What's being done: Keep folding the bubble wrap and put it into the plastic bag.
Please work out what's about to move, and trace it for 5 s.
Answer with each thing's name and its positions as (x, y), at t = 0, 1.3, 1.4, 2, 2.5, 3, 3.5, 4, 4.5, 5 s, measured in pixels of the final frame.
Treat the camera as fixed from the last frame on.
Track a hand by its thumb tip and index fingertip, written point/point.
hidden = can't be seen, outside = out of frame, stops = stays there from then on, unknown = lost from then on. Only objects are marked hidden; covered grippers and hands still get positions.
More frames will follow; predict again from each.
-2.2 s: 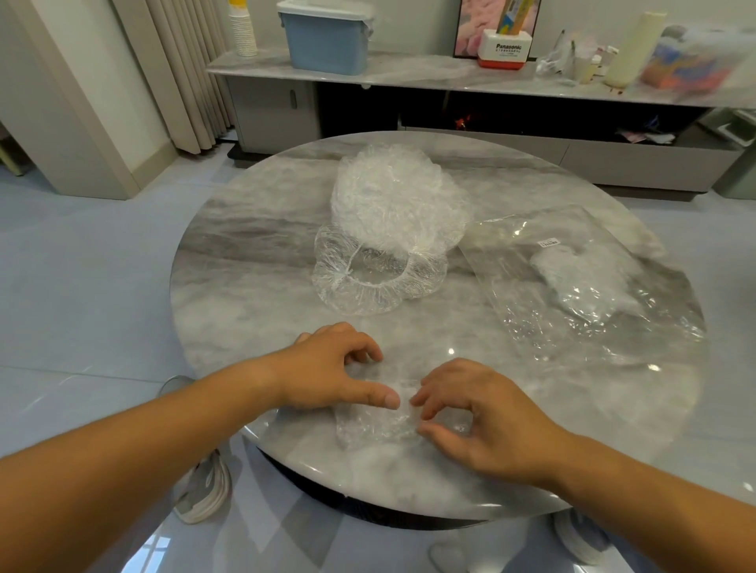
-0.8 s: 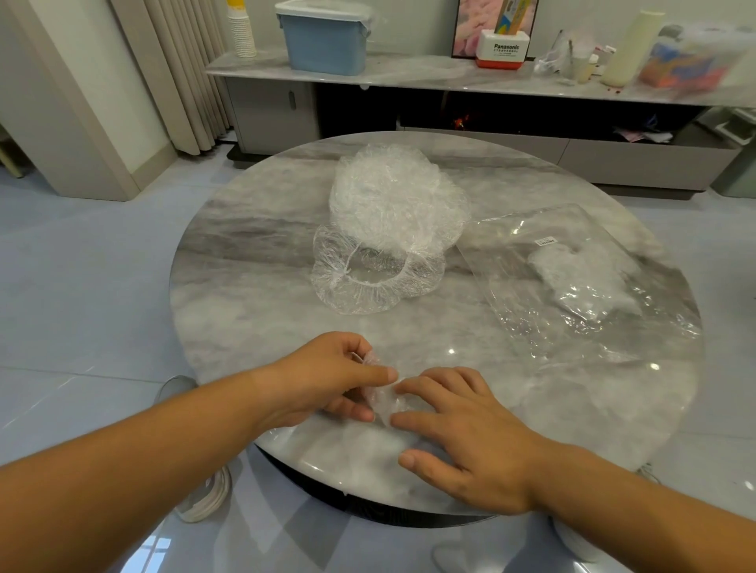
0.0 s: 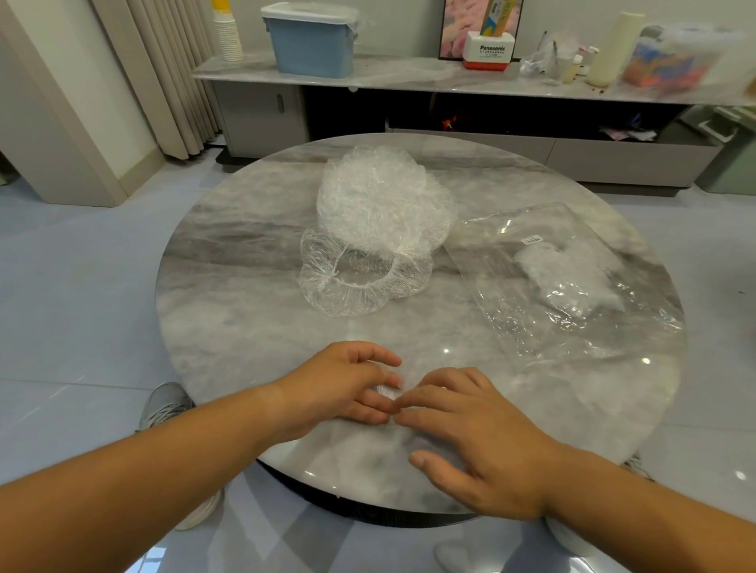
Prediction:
clear plastic wrap cover: (392, 392) (416, 373) (420, 378) (429, 411) (407, 411) (397, 417) (415, 363) (487, 344) (592, 298) (587, 345)
left hand: (391, 375)/(401, 366) (412, 365)/(402, 348) (415, 370)/(403, 353) (421, 398)/(418, 381) (398, 378)/(411, 368) (414, 410)/(398, 381) (400, 359)/(397, 352) (463, 327)/(455, 320) (572, 380)/(558, 377) (567, 382)/(542, 315)
right hand: (412, 452)/(394, 422) (471, 351)/(446, 358) (480, 344)/(440, 357) (477, 360)/(440, 376) (439, 467)/(422, 433) (426, 492)/(405, 419) (458, 401)/(430, 391) (526, 317)/(488, 340) (651, 264)/(601, 303) (638, 292)/(586, 344)

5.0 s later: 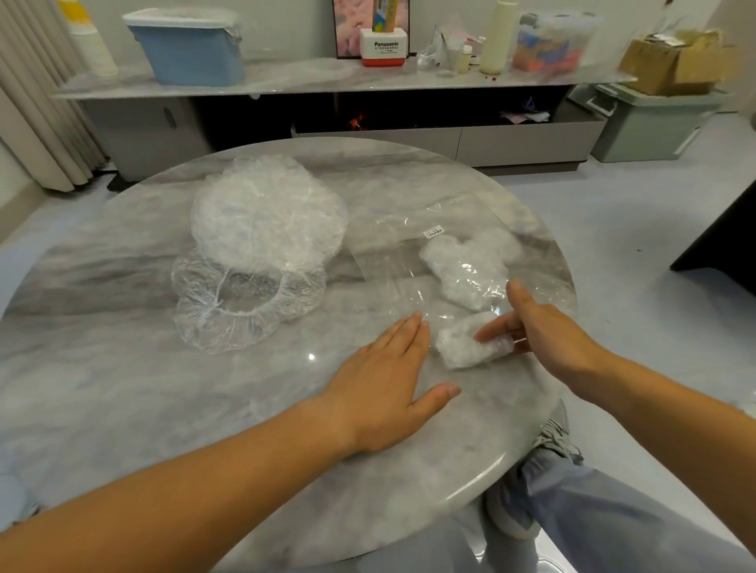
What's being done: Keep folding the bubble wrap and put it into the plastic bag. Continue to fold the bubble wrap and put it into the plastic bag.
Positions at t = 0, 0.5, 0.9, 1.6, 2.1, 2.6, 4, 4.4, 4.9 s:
clear plastic wrap cover: (470, 341) (493, 351) (492, 337) (468, 305) (439, 283) stops
clear plastic wrap cover: (247, 300) (247, 300) (247, 300) (247, 300) (247, 300) (247, 300) (247, 300) (247, 300) (278, 377)
transparent plastic bag: (461, 281) (461, 284) (469, 281) (463, 281) (447, 279) (449, 279) (437, 276) stops
left hand: (453, 385)/(430, 315) (458, 400)/(440, 351) (464, 392)/(429, 317) (454, 407)/(436, 333) (457, 409)/(433, 328) (453, 420)/(434, 337) (360, 335)/(346, 301) (249, 393)/(245, 369) (209, 497)/(241, 466)
right hand: (513, 278)/(477, 337) (529, 272)/(504, 341) (535, 271)/(506, 336) (509, 270)/(478, 312) (475, 244)/(443, 281) (486, 263)/(464, 298) (478, 280)/(479, 314) (269, 369)/(275, 380) (274, 459)/(283, 449)

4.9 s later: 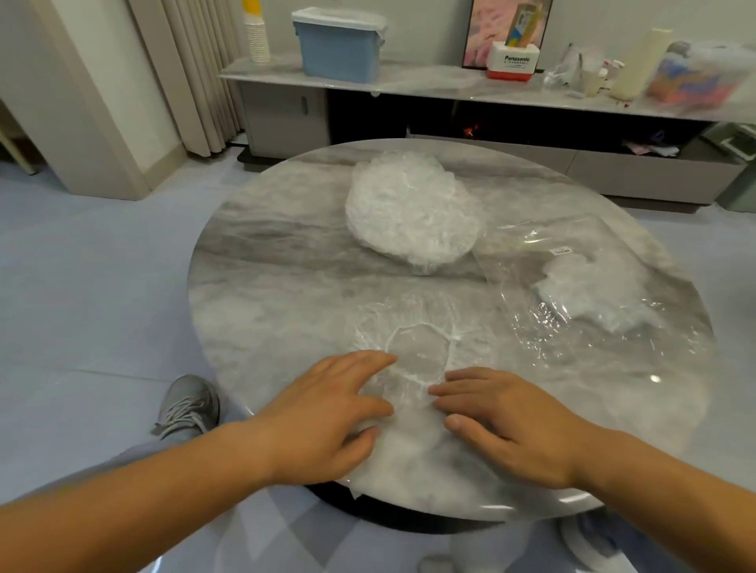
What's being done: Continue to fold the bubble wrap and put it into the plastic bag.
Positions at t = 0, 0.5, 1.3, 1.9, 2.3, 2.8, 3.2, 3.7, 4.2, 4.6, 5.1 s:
clear plastic wrap cover: (419, 350) (429, 364) (431, 358) (431, 357) (427, 363) (434, 391) (429, 393) (397, 412) (395, 416) (399, 412) (398, 405)
left hand: (373, 433)/(391, 416) (387, 443)/(402, 387) (408, 397)/(400, 389) (421, 366)/(394, 345) (426, 366)/(395, 311) (423, 390)/(393, 340) (419, 382)/(393, 338) (422, 380)/(400, 350) (398, 392)/(352, 381) (400, 396)/(371, 385) (423, 375)/(404, 375)
right hand: (444, 415)/(428, 412) (479, 416)/(463, 425) (466, 410)/(437, 398) (461, 386)/(446, 390) (460, 393)/(443, 396) (452, 334)/(434, 355) (459, 340)/(436, 358) (433, 476)/(419, 437) (433, 482)/(420, 432) (435, 454)/(423, 411) (417, 470)/(396, 429)

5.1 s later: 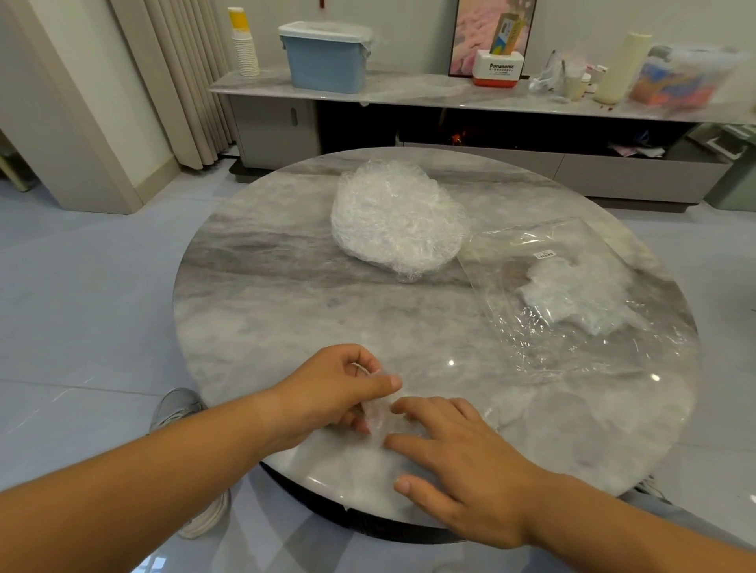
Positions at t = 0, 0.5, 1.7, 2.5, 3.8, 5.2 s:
clear plastic wrap cover: (382, 413) (401, 416) (421, 423) (429, 401) (421, 393) (604, 373)
left hand: (403, 382)/(385, 383) (400, 388)/(408, 387) (441, 409)/(435, 373) (437, 399)/(427, 385) (423, 403)/(434, 379) (571, 406)/(548, 345)
right hand: (396, 479)/(378, 438) (430, 476)/(410, 430) (455, 494)/(439, 458) (471, 367)/(442, 366) (464, 436)/(447, 380) (647, 320)/(603, 370)

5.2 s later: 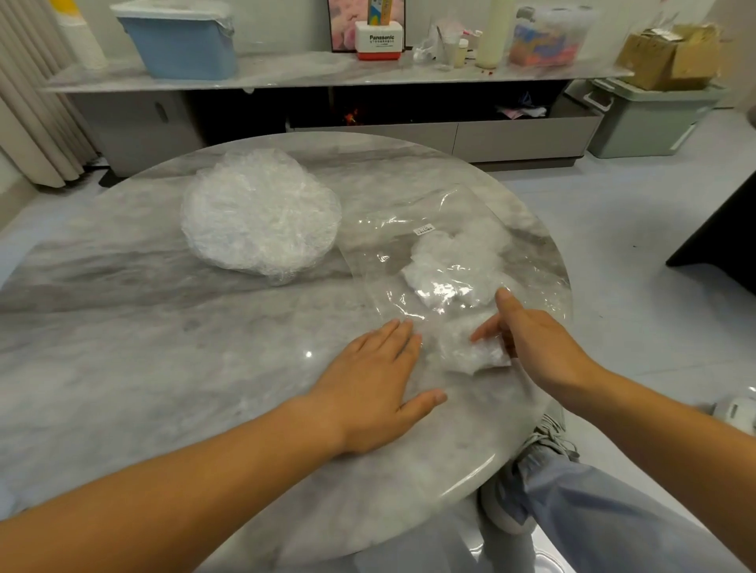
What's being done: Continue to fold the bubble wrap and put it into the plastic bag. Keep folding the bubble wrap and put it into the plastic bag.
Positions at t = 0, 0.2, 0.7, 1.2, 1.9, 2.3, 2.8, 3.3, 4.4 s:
clear plastic wrap cover: (472, 347) (470, 344) (446, 319) (428, 301) (414, 294) stops
clear plastic wrap cover: hidden hidden hidden hidden hidden hidden hidden (240, 334) (246, 380)
clear plastic wrap cover: hidden hidden hidden hidden hidden hidden hidden (231, 319) (243, 346)
transparent plastic bag: (455, 278) (450, 279) (444, 275) (441, 274) (438, 276) (455, 274) stops
left hand: (440, 391)/(421, 328) (440, 388)/(419, 315) (436, 405)/(420, 327) (440, 411)/(427, 333) (403, 400)/(407, 348) (266, 298)/(264, 291) (248, 314)/(244, 267) (226, 446)/(242, 409) (211, 444)/(232, 398)
right hand: (501, 286)/(472, 344) (485, 289)/(460, 344) (475, 272)/(447, 316) (490, 245)/(446, 289) (496, 283)/(493, 301) (289, 297)/(289, 307) (278, 297)/(282, 287) (272, 401)/(280, 371) (298, 369)/(298, 355)

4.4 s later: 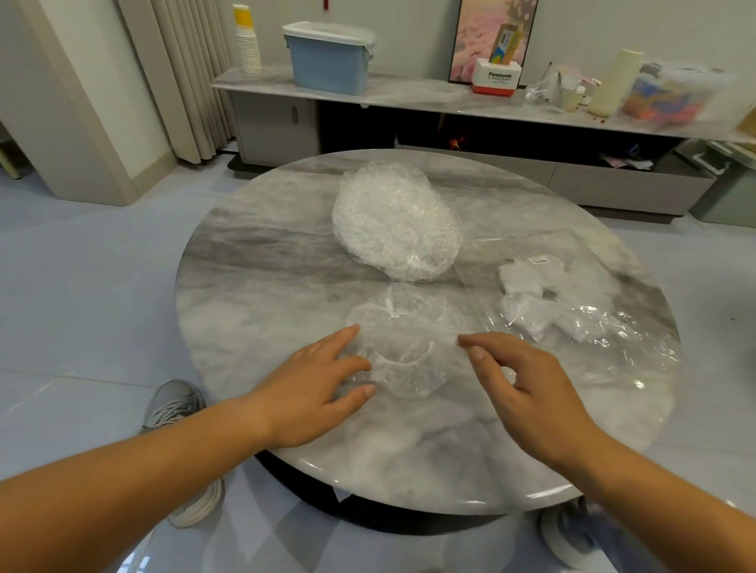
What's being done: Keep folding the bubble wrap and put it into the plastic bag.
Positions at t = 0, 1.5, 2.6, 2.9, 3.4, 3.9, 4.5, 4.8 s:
clear plastic wrap cover: (408, 348) (403, 364) (405, 376) (400, 372) (406, 380) (383, 385) stops
clear plastic wrap cover: (404, 321) (345, 290) (344, 300) stops
left hand: (372, 392)/(376, 363) (370, 380)/(358, 315) (389, 384)/(371, 378) (375, 376)/(369, 339) (384, 378)/(368, 318) (387, 398)/(374, 342) (368, 376)/(337, 375) (364, 373)/(336, 368)
right hand: (473, 346)/(455, 338) (432, 439)/(419, 424) (421, 397)/(417, 379) (417, 397)/(419, 377) (399, 341)/(403, 329) (405, 432)/(396, 415) (416, 449)/(402, 412) (413, 441)/(404, 410)

